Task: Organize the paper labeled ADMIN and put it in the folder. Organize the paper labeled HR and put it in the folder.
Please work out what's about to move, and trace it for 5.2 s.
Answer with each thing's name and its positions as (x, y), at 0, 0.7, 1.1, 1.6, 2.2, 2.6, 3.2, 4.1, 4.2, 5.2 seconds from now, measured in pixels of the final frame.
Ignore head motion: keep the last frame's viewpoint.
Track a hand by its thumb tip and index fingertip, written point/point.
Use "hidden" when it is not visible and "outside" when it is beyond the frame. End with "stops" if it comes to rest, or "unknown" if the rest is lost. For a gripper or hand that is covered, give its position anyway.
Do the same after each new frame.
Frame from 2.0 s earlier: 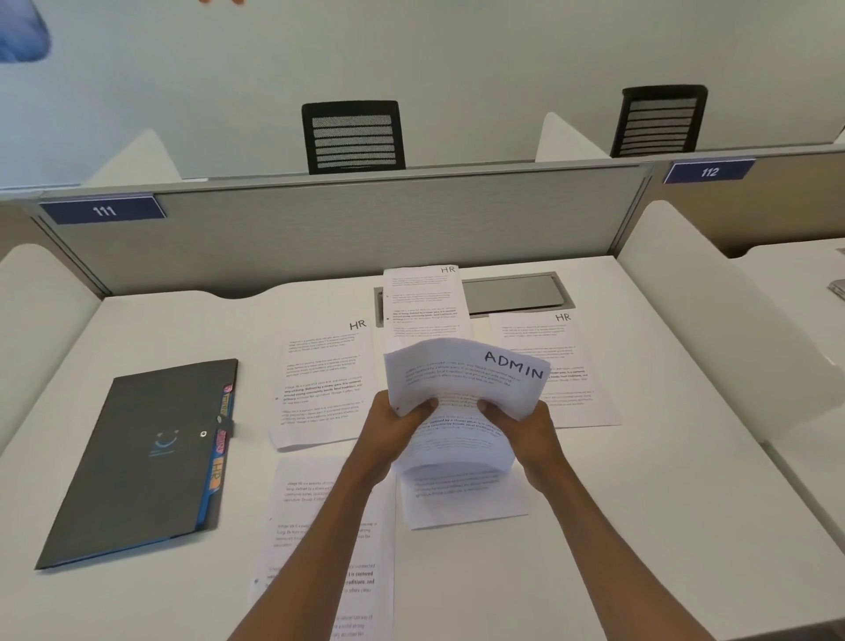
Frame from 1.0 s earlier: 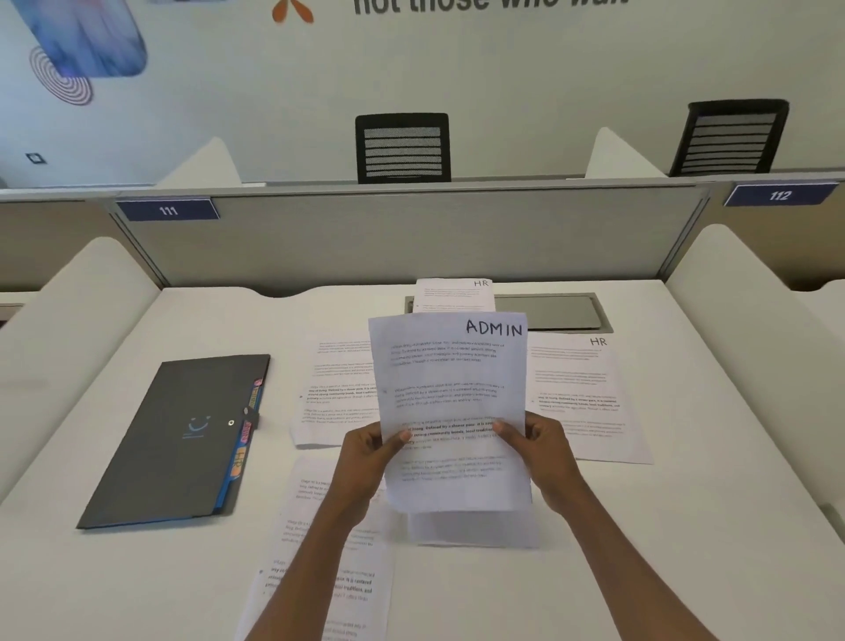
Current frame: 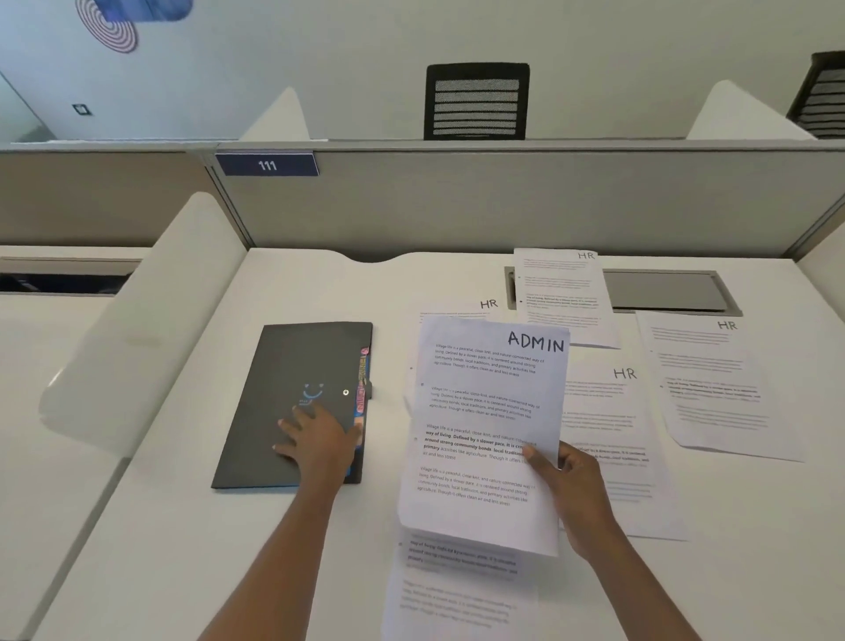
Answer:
ADMIN-labeled papers: (486, 432) (443, 440) (434, 437) (416, 426) (357, 397) (350, 386) (338, 391) (346, 398) (349, 396) hidden
dark gray expanding folder: (298, 403) (290, 407) (286, 409) (281, 407) (278, 402) (276, 401) (292, 396) (312, 401) stops
left hand: (356, 429)/(310, 413) (324, 410)/(316, 403) (352, 441)/(314, 411) (309, 421)/(315, 382) (297, 407)/(307, 397) (293, 406)/(306, 389) (307, 401)/(313, 377) (322, 402)/(322, 381) (327, 401)/(327, 381) (368, 452)/(357, 433)
right hand: (525, 451)/(522, 442) (479, 459)/(480, 448) (470, 456)/(470, 447) (451, 443)/(451, 433) (392, 392)/(394, 383) (389, 381)/(389, 387) (338, 394)/(347, 382) (359, 397)/(357, 397) (358, 397)/(360, 395) (437, 482)/(426, 474)

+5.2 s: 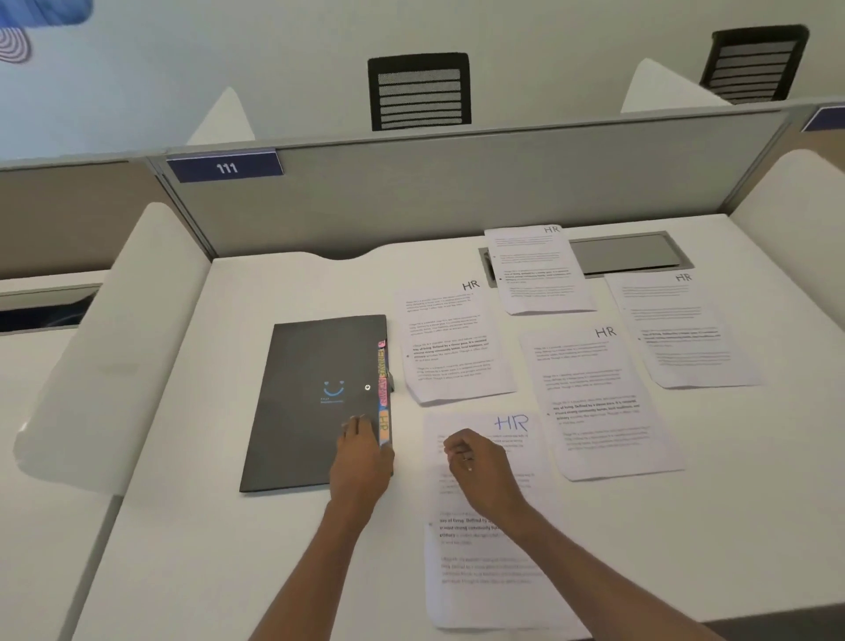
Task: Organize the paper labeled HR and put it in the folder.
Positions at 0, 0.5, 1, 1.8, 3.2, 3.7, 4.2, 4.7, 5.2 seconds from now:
sheet with blue HR label: (494, 513) (497, 518) (494, 514) (498, 511) (535, 422) (533, 421) hidden hidden hidden
sheet with black HR label: (595, 399) (595, 399) (595, 399) (595, 399) (614, 396) (645, 337) (543, 420) (558, 414) (577, 400)
left hand: (384, 444)/(368, 428) (469, 525)/(458, 471) (469, 531)/(459, 479) (472, 531)/(459, 482) (499, 429)/(501, 432) (501, 427)/(501, 436) (486, 422)/(496, 435) (518, 420)/(523, 424) (538, 409)/(539, 412)
right hand: (461, 459)/(449, 453) (548, 502)/(556, 480) (545, 507)/(571, 489) (551, 498)/(550, 482) (647, 406)/(659, 396) (711, 325)/(707, 328) (608, 435)/(607, 442) (622, 403)/(624, 405) (710, 360)/(734, 358)

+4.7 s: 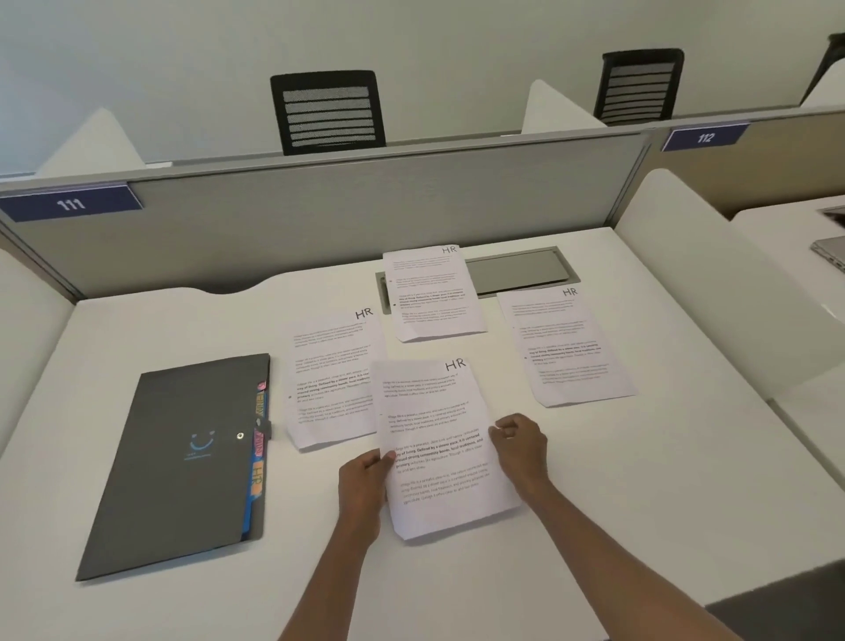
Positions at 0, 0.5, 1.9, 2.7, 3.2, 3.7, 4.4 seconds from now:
sheet with black HR label: (441, 444) (464, 426) (424, 436) hidden hidden hidden hidden
sheet with black HR label: (562, 344) (560, 343) (482, 407) (461, 426) stops
left hand: (398, 456)/(404, 459) (423, 440)/(424, 443) (419, 433)/(423, 442) (425, 443)/(428, 444) (423, 443)/(426, 451) (422, 439)/(428, 445) (423, 440)/(427, 442)
right hand: (499, 428)/(502, 429) (585, 374)/(608, 370) (528, 456)/(529, 447) (509, 466)/(528, 445) (481, 351)/(494, 349) (459, 325)/(484, 312) (471, 322)/(472, 316)

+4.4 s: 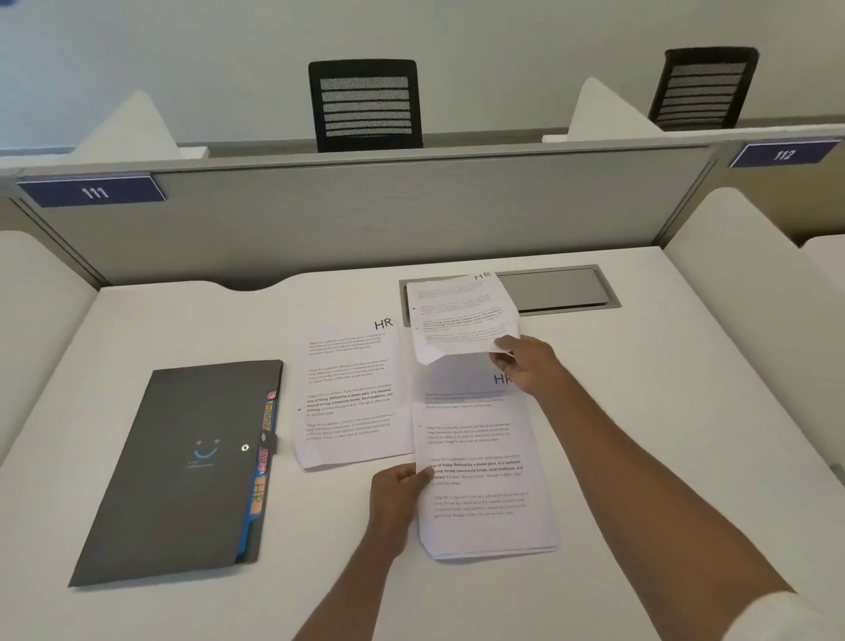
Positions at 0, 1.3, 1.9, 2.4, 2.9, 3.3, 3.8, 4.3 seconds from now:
sheet with black HR label: (462, 316) (486, 472) (508, 447) (522, 453) (525, 451) (526, 450) hidden hidden
sheet with black HR label: (351, 390) (351, 390) (351, 390) (351, 392) (355, 396) (442, 394) (505, 443) (524, 454)
left hand: (432, 475)/(436, 477) (439, 474)/(436, 491) (453, 467)/(450, 452) (418, 445)/(377, 414) (379, 450)/(376, 426) (452, 448)/(455, 413) (517, 543)/(529, 501) (571, 544)/(545, 495)
right hand: (496, 348)/(498, 342) (535, 519)/(564, 494) (555, 481)/(553, 483) (567, 487)/(563, 487) (568, 484)/(564, 488) (566, 483)/(561, 482) (562, 480)/(570, 492) (566, 477)/(573, 477)

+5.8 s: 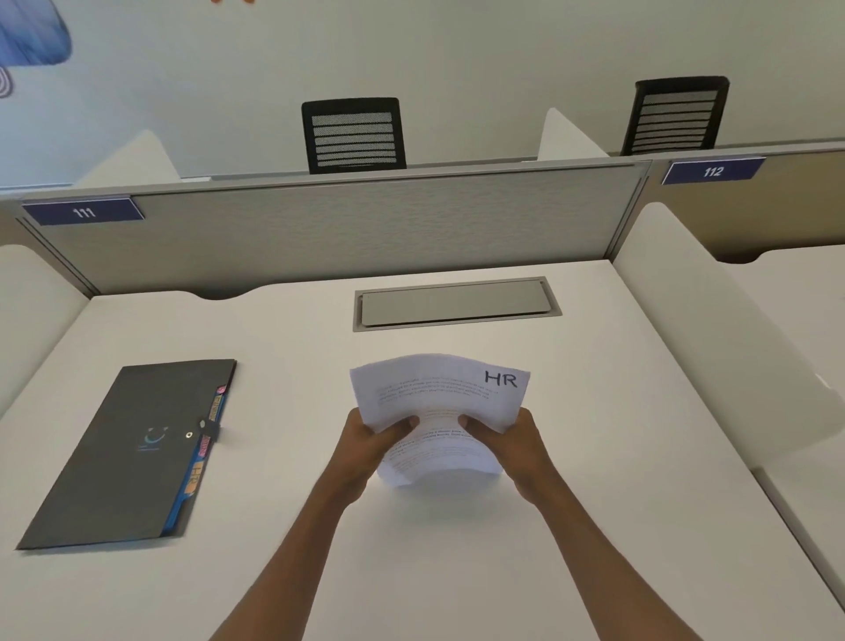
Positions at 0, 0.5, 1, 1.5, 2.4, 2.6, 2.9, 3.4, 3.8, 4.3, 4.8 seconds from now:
dark gray expanding folder: (140, 449) (140, 449) (140, 449) (140, 449) (134, 453) (141, 452) (146, 457) (210, 443) (303, 445) (341, 450) (338, 453)
sheet with black HR label: (440, 416) (469, 425) (494, 446) stops
left hand: (418, 424)/(415, 398) (440, 461)/(438, 447) (462, 490)/(442, 450) (407, 474)/(396, 454) (98, 497)/(70, 479) (96, 498)/(63, 480) (97, 491)/(60, 487) (162, 476)/(138, 474) (263, 483)/(238, 474) (321, 487)/(290, 464) (405, 467)/(351, 435)
right hand: (464, 422)/(466, 404) (502, 449)/(502, 440) (528, 465)/(555, 440) (520, 460)/(533, 452) (160, 492)/(200, 458) (145, 495)/(194, 455) (156, 479)/(206, 463) (237, 460)/(257, 447) (338, 464)/(359, 453) (381, 463)/(404, 451) (410, 478)/(405, 476)

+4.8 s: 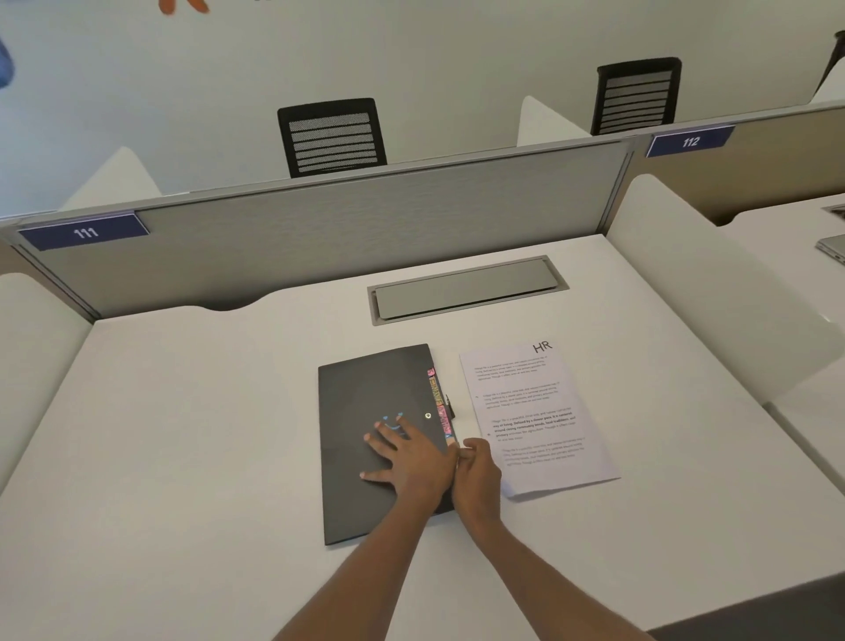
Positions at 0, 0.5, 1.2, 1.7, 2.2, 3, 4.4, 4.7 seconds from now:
sheet with black HR label: (533, 416) (533, 416) (533, 416) (533, 416) (533, 416) (530, 417) (516, 412) (508, 411)
left hand: (455, 442)/(396, 420) (434, 441)/(401, 399) (422, 423)/(415, 425) (402, 426)/(409, 400) (406, 415)/(405, 408) (412, 436)/(404, 451) stops
right hand: (464, 450)/(459, 449) (453, 459)/(454, 455) (424, 462)/(418, 458) (446, 460)/(450, 449) (420, 463)/(404, 466) (537, 428)/(575, 422) (551, 427)/(557, 436) (533, 421)/(532, 423)

